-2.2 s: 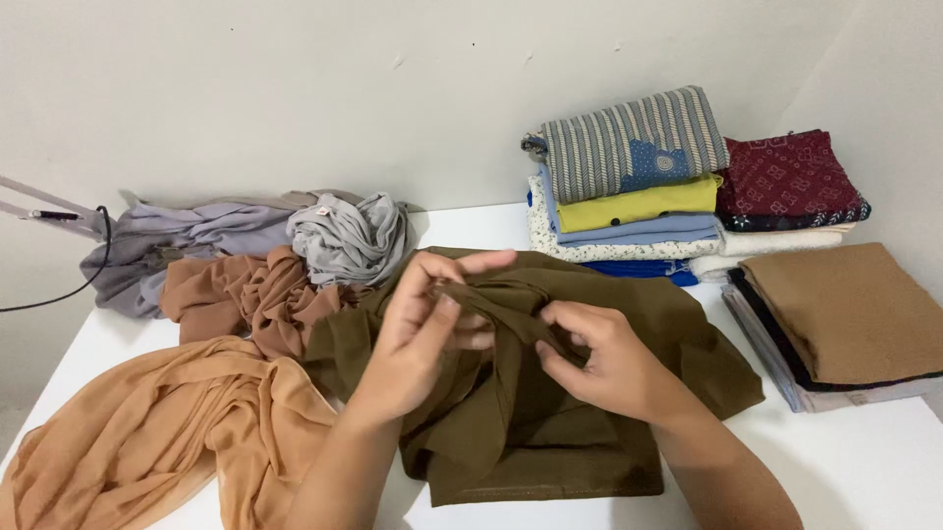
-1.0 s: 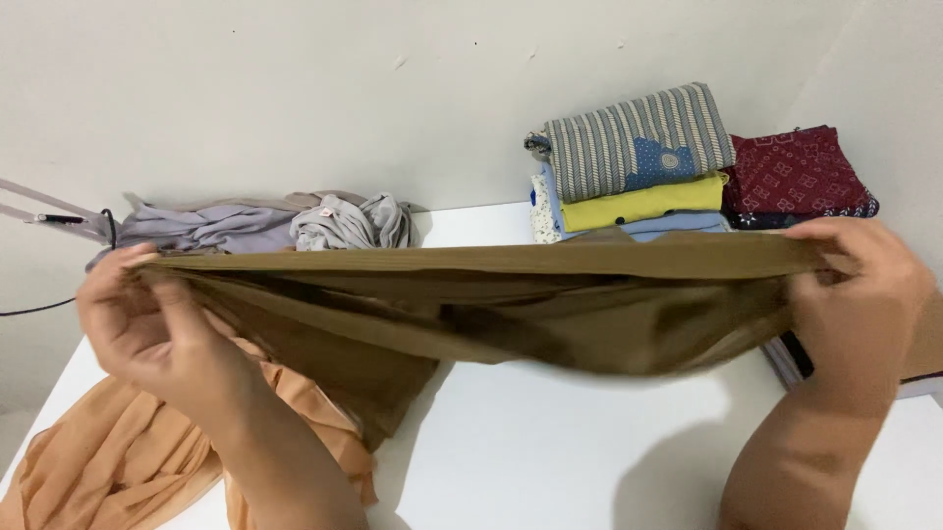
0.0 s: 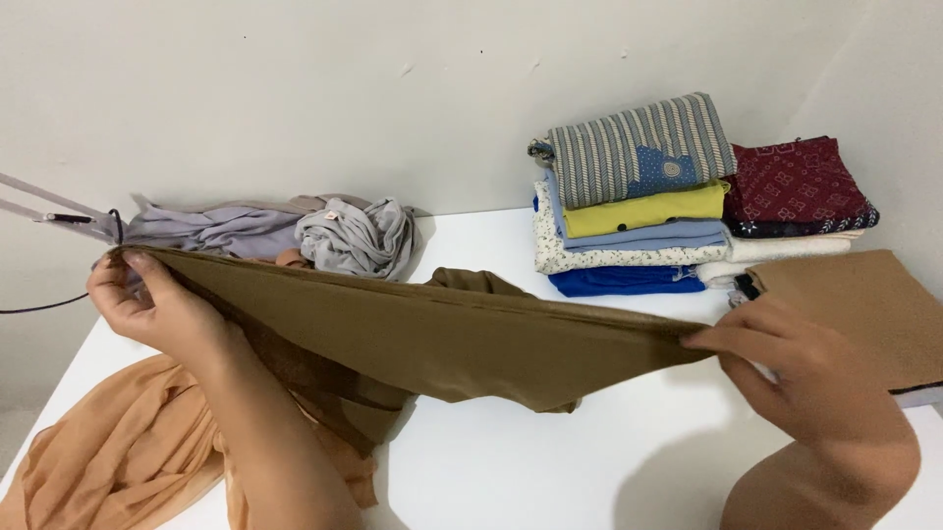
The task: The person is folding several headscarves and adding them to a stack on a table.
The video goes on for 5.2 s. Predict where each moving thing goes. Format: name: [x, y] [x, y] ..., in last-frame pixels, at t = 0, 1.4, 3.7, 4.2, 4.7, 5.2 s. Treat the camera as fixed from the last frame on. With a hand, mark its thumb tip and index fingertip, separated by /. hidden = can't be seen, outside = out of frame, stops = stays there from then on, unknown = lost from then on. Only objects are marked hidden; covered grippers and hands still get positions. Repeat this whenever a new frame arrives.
olive green headscarf: [420, 342] [484, 353] hidden hidden [506, 250] [503, 272]
left hand: [132, 257]/[124, 251] [115, 312]/[91, 292] unknown
right hand: [726, 361]/[697, 344] [927, 296]/[919, 271] unknown

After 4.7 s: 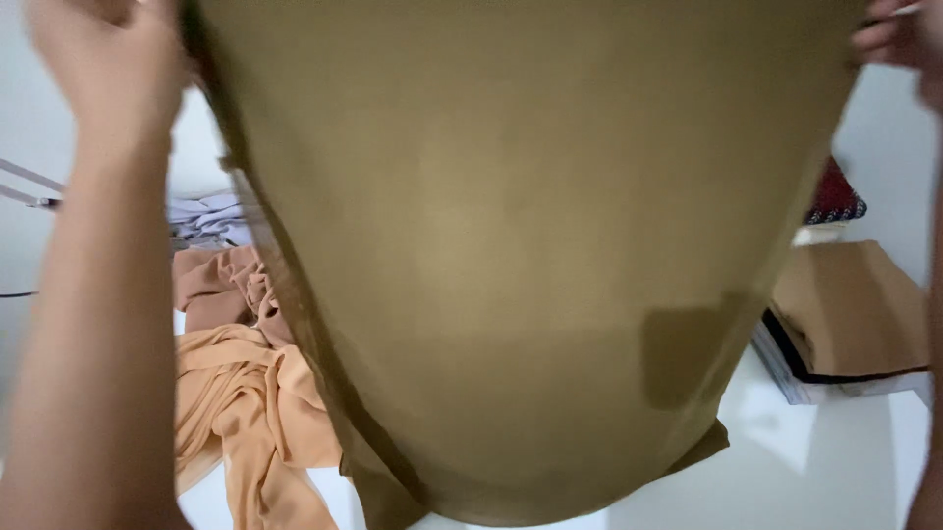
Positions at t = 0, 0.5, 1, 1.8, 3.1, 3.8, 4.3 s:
olive green headscarf: [516, 250] [509, 273] [525, 301] [521, 293] [517, 309] [517, 299] [521, 302]
left hand: outside [330, 147]/[298, 114] [402, 335]/[398, 310] [401, 430]/[400, 408] [358, 449]/[336, 429] [360, 432]/[372, 403] [334, 437]/[355, 424]

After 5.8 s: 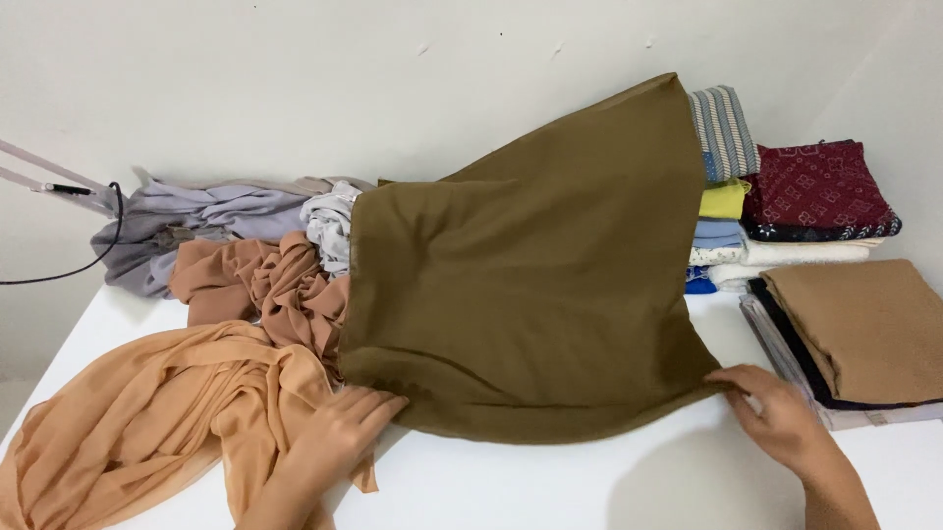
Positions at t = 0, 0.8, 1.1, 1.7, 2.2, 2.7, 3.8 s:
olive green headscarf: [530, 291] [533, 274] [537, 269] [536, 272] [532, 289] stops
left hand: [384, 425]/[398, 396] [332, 385]/[336, 370] [355, 360]/[352, 357] [371, 387]/[364, 380] [365, 374]/[351, 366] [348, 414]/[357, 405] [425, 472]/[422, 447]
right hand: [733, 397]/[713, 379] [800, 351]/[801, 339] [746, 351]/[747, 338] [751, 361]/[752, 345] [755, 377]/[755, 361] [766, 396]/[764, 389] [776, 390]/[771, 375]

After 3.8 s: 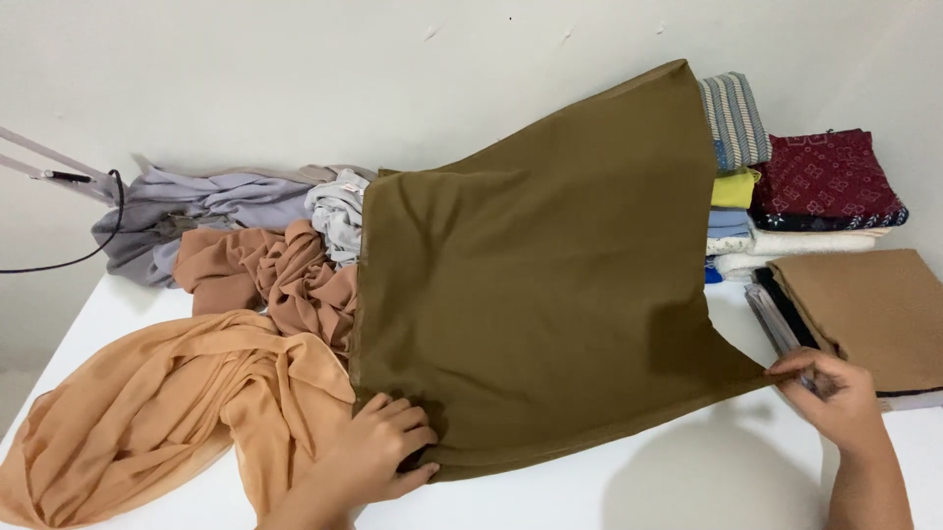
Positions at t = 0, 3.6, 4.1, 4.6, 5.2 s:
olive green headscarf: [538, 290] hidden hidden [531, 395] [534, 381]

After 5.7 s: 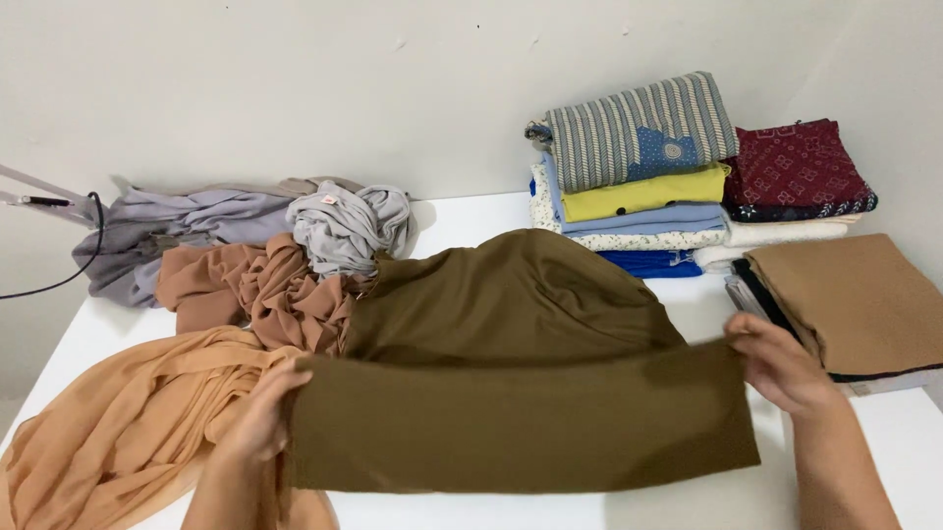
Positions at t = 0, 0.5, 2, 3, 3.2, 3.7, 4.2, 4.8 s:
olive green headscarf: [519, 375] [513, 377] [511, 387] [506, 378] [507, 378] [503, 343] [512, 390] [520, 403]
left hand: [311, 374]/[329, 360] [339, 448]/[329, 369] [317, 408]/[302, 389] [443, 521]/[459, 435] [432, 497]/[443, 470] [336, 435]/[349, 419] [339, 514]/[348, 506] [372, 439]/[355, 436]
right hand: [739, 345]/[730, 332] [706, 420]/[683, 348] [704, 353]/[706, 329] [601, 438]/[588, 393] [604, 512]/[580, 430] [687, 393]/[667, 385] [727, 446]/[709, 440] [673, 400]/[670, 379]

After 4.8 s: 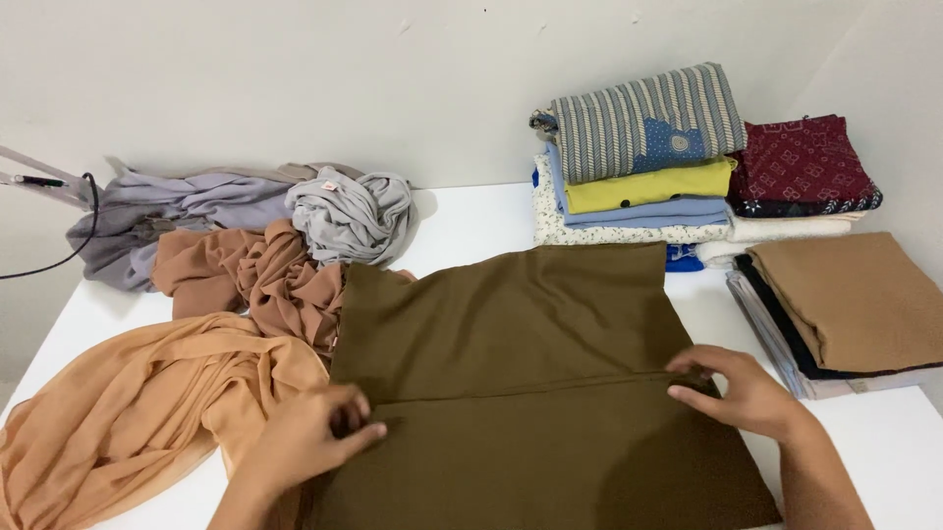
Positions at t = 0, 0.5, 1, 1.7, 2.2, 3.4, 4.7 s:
olive green headscarf: [523, 397] [525, 396] [523, 395] [523, 396] [515, 370] stops
left hand: [374, 430]/[357, 427] [359, 435]/[349, 429] [353, 434]/[361, 425] [438, 505]/[439, 497] [336, 490]/[356, 479] [334, 386]/[347, 368] [337, 388]/[312, 369]
right hand: [675, 397]/[672, 376] [689, 384]/[692, 378] [671, 395]/[661, 383] [617, 500]/[609, 488] [720, 412]/[708, 399] [689, 345]/[678, 326] [686, 370]/[697, 321]

